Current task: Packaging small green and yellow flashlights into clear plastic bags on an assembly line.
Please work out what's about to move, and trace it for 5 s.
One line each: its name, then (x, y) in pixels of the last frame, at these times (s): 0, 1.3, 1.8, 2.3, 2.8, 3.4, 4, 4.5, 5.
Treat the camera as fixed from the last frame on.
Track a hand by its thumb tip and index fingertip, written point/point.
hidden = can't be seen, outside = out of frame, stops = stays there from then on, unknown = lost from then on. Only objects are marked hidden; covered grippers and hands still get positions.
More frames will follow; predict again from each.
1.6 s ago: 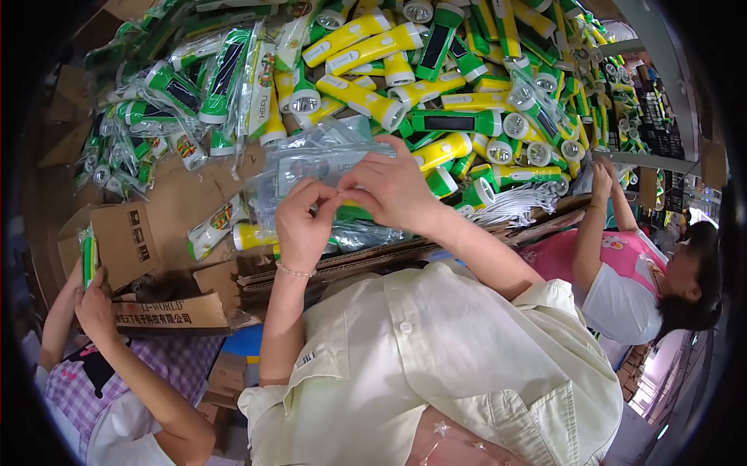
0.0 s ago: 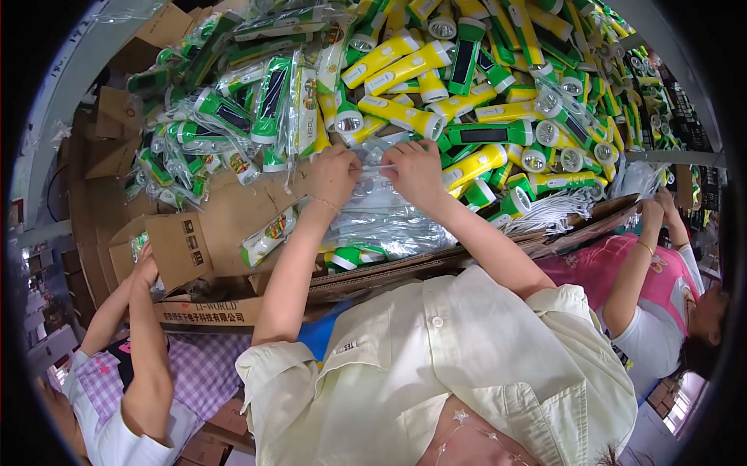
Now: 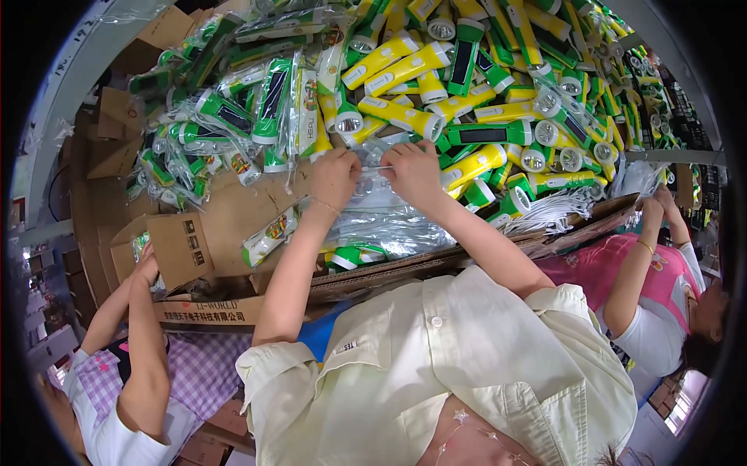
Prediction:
green and yellow flashlight: (465, 58) (465, 58) (465, 58) (463, 61) (418, 229) (397, 203) (407, 200) (413, 197) (397, 190)
clear plastic bag: (371, 177) (409, 225) (391, 199) (401, 213) (393, 181) (391, 190) (405, 195) (409, 192) (393, 185)
short white cable: hidden hidden hidden hidden hidden hidden (534, 206) (502, 67) (378, 183)
left hand: (358, 175)/(355, 167) (379, 226)/(372, 218) (353, 208)/(351, 201) (333, 209)/(332, 206) (363, 204)/(359, 203) (372, 211)/(368, 200) (351, 195)/(345, 196) (358, 188)/(346, 200) (355, 179)/(349, 189)
right hand: (385, 170)/(389, 162) (458, 216)/(445, 212) (447, 211)/(431, 199) (457, 61)/(470, 66) (415, 233)/(396, 200) (414, 209)/(401, 194) (528, 201)/(529, 198) (552, 114)/(546, 101) (415, 179)/(408, 173)

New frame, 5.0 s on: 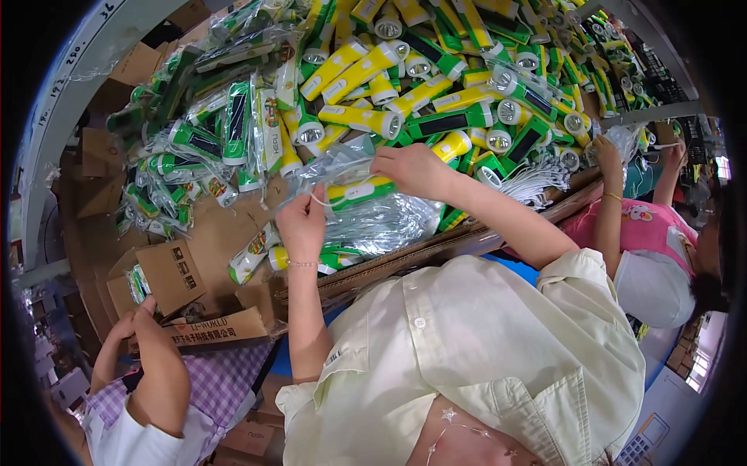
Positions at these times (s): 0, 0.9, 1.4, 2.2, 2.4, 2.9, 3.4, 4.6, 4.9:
green and yellow flashlight: (362, 191) (368, 188) (367, 187) (359, 190) (351, 194) (353, 191) (355, 189) (339, 198) (249, 213)
clear plastic bag: (360, 186) (361, 179) (362, 181) (358, 185) (348, 187) (334, 187) (351, 184) (340, 197) (254, 209)
short white cable: (344, 186) (356, 166) (344, 168) hidden hidden hidden hidden hidden hidden
left hand: (321, 186)/(318, 197) (325, 183)/(324, 187) (329, 183)/(328, 188) (331, 184)/(329, 186) (329, 184)/(329, 190) (329, 188)/(326, 198) (329, 184)/(328, 184) (292, 213)/(293, 214) (177, 224)/(178, 227)
right hand: (380, 178)/(372, 173) (398, 175)/(392, 170) (391, 168)/(359, 163) (388, 175)/(385, 171) (360, 180)/(361, 176) (344, 192)/(344, 186) (366, 173)/(363, 172) (372, 162)/(368, 154) (378, 152)/(375, 134)

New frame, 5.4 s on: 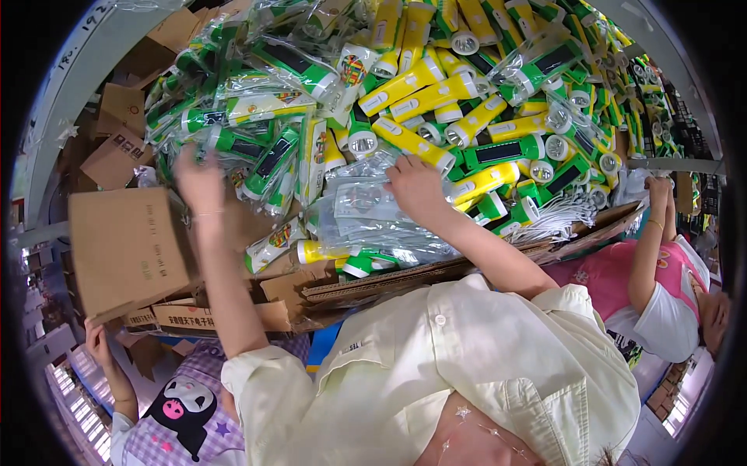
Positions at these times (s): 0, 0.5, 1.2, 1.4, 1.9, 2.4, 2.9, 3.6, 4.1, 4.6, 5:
green and yellow flashlight: (413, 146) (413, 146) (413, 146) (413, 146) (413, 146) (432, 114) (395, 202) (417, 213) (403, 209) stops
clear plastic bag: (368, 198) (383, 206) (405, 227) (402, 222) (391, 209) (400, 205) (396, 200) (415, 209) (401, 205) (398, 206) (395, 204)
bundle of white cables: (558, 216) (558, 216) (558, 216) (558, 216) (558, 216) (558, 216) (558, 216) (558, 216) (558, 216) (561, 231) (555, 226)
left hand: (211, 154)/(199, 145) (377, 198)/(374, 190) (382, 233)/(377, 227) (390, 233)/(383, 226) (338, 231)/(330, 228) (350, 221)/(340, 228) (358, 217)/(360, 202) (366, 210)/(366, 215) (356, 208)/(356, 215) (353, 209)/(351, 226) (349, 211)/(348, 218)
right hand: (389, 186)/(394, 178) (390, 193)/(391, 189) (441, 223)/(433, 223) (446, 231)/(431, 229) (423, 167)/(423, 152) (435, 162)/(436, 135) (427, 209)/(409, 190) (525, 212)/(523, 196) (539, 223)/(528, 188) (547, 240)/(532, 201) (543, 232)/(528, 202)

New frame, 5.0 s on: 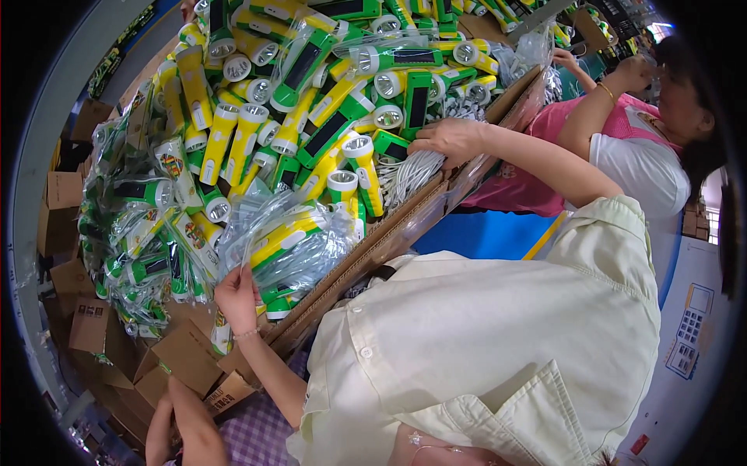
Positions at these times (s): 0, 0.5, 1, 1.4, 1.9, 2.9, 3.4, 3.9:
bundle of white cables: (425, 163) (425, 147) (423, 140) (383, 84) (338, 115) (309, 129) stops
short white cable: hidden hidden hidden hidden hidden (237, 76) (265, 239) (263, 226)
left hand: (246, 265)/(252, 270) (248, 262)/(255, 275) (249, 259)/(256, 271) (249, 263)/(257, 274) (256, 262)/(263, 270) (251, 257)/(259, 273) (254, 251)/(259, 252) (259, 240)/(256, 229)
right hand: (448, 168)/(411, 151) (449, 147)/(423, 125) (455, 132)/(421, 111) (407, 64)/(350, 44) (338, 107)/(315, 85) (270, 72)/(267, 67) (296, 226)/(292, 226) (271, 222)/(272, 214)

